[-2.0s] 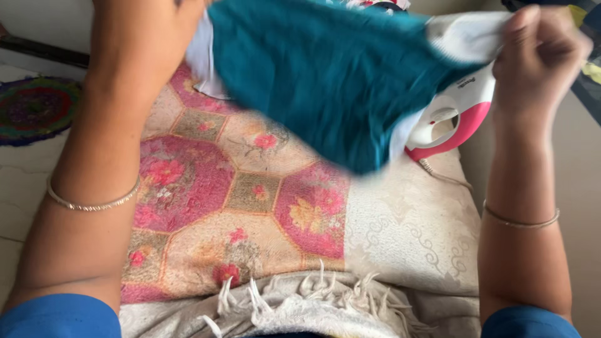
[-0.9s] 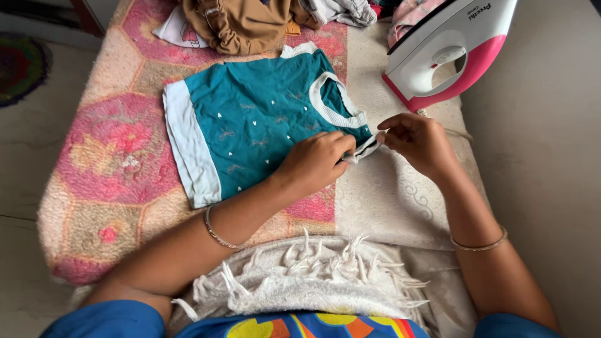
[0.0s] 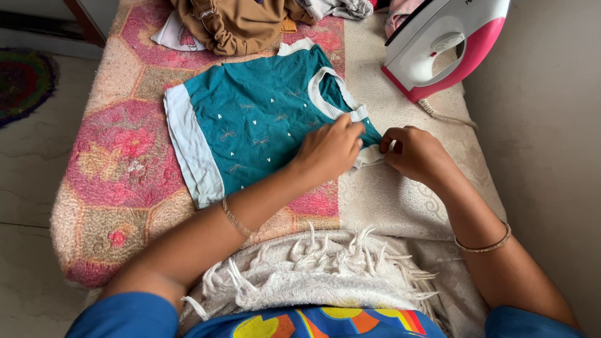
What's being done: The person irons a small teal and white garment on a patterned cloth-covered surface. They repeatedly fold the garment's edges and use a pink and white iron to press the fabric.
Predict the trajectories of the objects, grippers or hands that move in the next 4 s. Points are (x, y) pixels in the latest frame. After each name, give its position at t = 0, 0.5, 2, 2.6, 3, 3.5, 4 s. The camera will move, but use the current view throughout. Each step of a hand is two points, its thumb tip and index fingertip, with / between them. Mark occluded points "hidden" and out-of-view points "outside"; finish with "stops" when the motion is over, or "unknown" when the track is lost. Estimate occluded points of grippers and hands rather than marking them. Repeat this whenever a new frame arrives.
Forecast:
small teal and white shirt: (258, 120) (260, 123) (270, 131) (263, 139) (273, 131) (279, 133) (288, 76)
left hand: (359, 143)/(356, 133) (372, 113)/(377, 111) (227, 216)/(224, 202) (254, 231)/(236, 188) (234, 178)/(220, 181) (195, 95)/(189, 95) (197, 54)/(193, 40)
right hand: (390, 157)/(385, 150) (398, 160)/(394, 156) (361, 141)/(365, 132) (260, 126)/(285, 90) (270, 87)/(280, 63) (330, 46)/(337, 49) (370, 3)/outside

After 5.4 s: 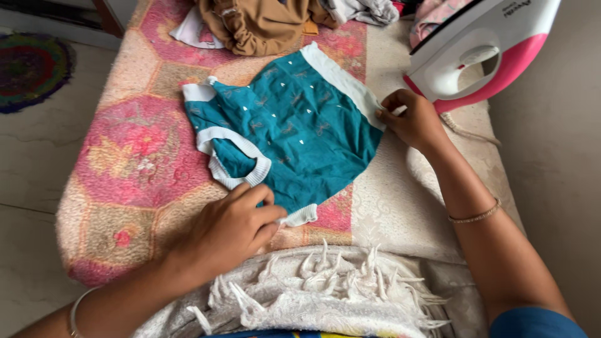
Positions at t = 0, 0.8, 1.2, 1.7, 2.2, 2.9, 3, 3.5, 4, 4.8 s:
small teal and white shirt: (291, 131) (289, 132) (292, 130) (299, 137) (296, 140) (277, 143) (264, 156) (265, 151) (251, 163) (254, 165)
left hand: (277, 229)/(280, 213) (270, 205)/(263, 196) (273, 204)/(265, 194) (272, 206)/(262, 196) (272, 206)/(261, 198) (152, 140)/(160, 143) (146, 141)/(146, 146) (154, 139)/(152, 127) (352, 179)/(343, 155) (348, 180)/(336, 173)
right hand: (379, 113)/(387, 107) (376, 136)/(384, 120) (396, 119)/(407, 114) (411, 137)/(412, 127) (415, 162)/(410, 146) (500, 110)/(496, 97) (495, 119)/(491, 100) (330, 216)/(340, 197) (365, 178)/(360, 157) (360, 188)/(365, 175)

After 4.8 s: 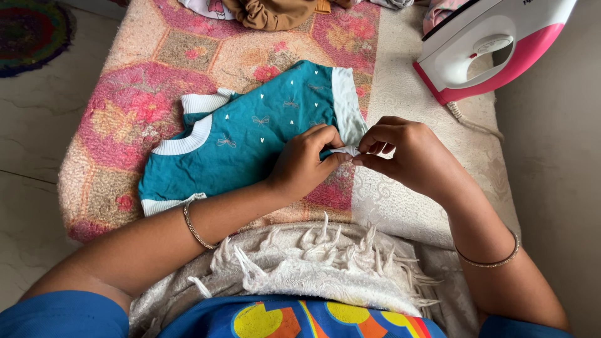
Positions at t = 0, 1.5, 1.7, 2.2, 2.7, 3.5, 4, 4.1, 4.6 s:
small teal and white shirt: (255, 136) (256, 136) (253, 136) (253, 137) (234, 136) (235, 138) (224, 136) (221, 136) (299, 145)
left hand: (346, 156)/(335, 149) (352, 151)/(343, 149) (349, 154)/(349, 149) (363, 152)/(349, 143) (350, 140)/(359, 124) (360, 139)/(356, 134) (358, 166)/(350, 146) (359, 165)/(347, 144) (335, 96)/(337, 97)
right hand: (357, 162)/(362, 151) (362, 123)/(364, 138) (368, 127)/(367, 142) (386, 107)/(383, 127) (382, 133)/(379, 135) (368, 140)/(381, 135) (381, 150)/(399, 156) (379, 153)/(397, 158) (357, 149)/(366, 121)

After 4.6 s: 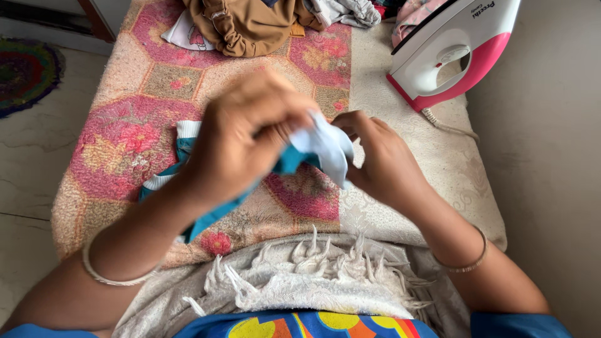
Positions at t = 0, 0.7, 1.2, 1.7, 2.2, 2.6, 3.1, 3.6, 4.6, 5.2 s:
small teal and white shirt: (282, 160) (308, 78) (309, 105) stops
left hand: (307, 115)/(309, 115) (256, 109)/(244, 96) (265, 172)/(268, 156) (265, 166)/(265, 154) (267, 170)/(263, 167) (268, 169)/(262, 166) (270, 163)/(263, 161) (256, 170)/(262, 168) (272, 169)/(258, 173) (274, 167)/(278, 164)
right hand: (338, 160)/(344, 133) (413, 112)/(413, 99) (339, 181)/(332, 164) (297, 168)/(299, 163) (299, 164)/(297, 158) (292, 170)/(292, 161) (294, 174)/(292, 164) (291, 179)/(289, 165) (298, 169)/(294, 163) (295, 175)/(293, 165)

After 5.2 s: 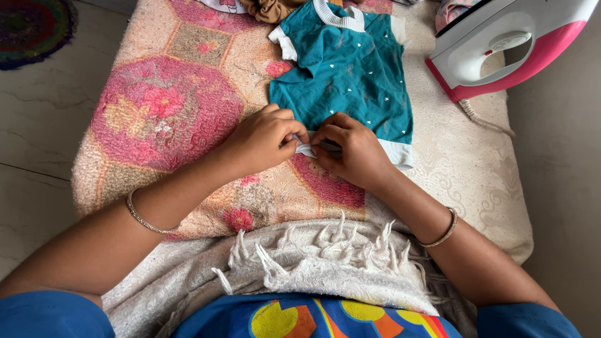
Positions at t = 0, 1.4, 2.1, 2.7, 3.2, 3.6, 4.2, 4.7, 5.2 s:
small teal and white shirt: (344, 81) outside (258, 63) (262, 63) (263, 68) (251, 69) (234, 66) stops
pink and white iron: (505, 45) (505, 45) (505, 45) (512, 33) (441, 148) (399, 127) (364, 74) (373, 125) (375, 124)
left hand: (296, 144)/(301, 141) (129, 12)/outside (333, 125)/(329, 116) (321, 128)/(330, 122) (333, 132)/(335, 131) (329, 128)/(329, 118) (312, 137)/(310, 116) (305, 132)/(305, 118) (315, 138)/(301, 119)
right hand: (319, 154)/(318, 143) (383, 22)/(378, 2) (503, 41)/(501, 36) (517, 26)/(526, 23) (415, 131)/(415, 110) (376, 91)/(392, 87) (350, 15)/(380, 3) (354, 79)/(372, 63) (351, 81)/(374, 60)

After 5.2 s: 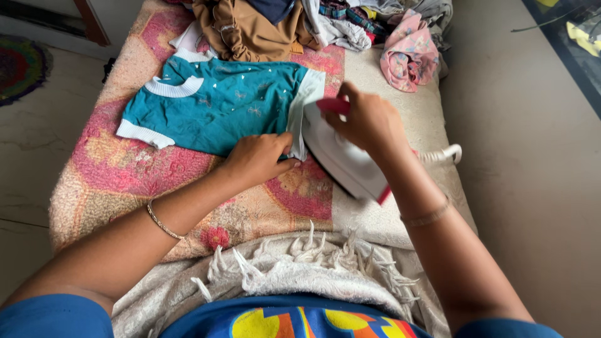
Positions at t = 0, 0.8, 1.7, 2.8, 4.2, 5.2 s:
pink and white iron: (346, 150) (379, 160) (400, 167) (372, 139) (395, 147) (341, 139)
left hand: (296, 164)/(284, 148) (288, 160)/(285, 153) (290, 163)/(285, 153) (293, 168)/(291, 157) (308, 131)/(304, 134) (303, 119)/(302, 124)
right hand: (325, 116)/(342, 100) (344, 149)/(353, 125) (350, 150)/(365, 131) (339, 105)/(360, 94) (385, 140)/(391, 116) (336, 106)/(347, 96)

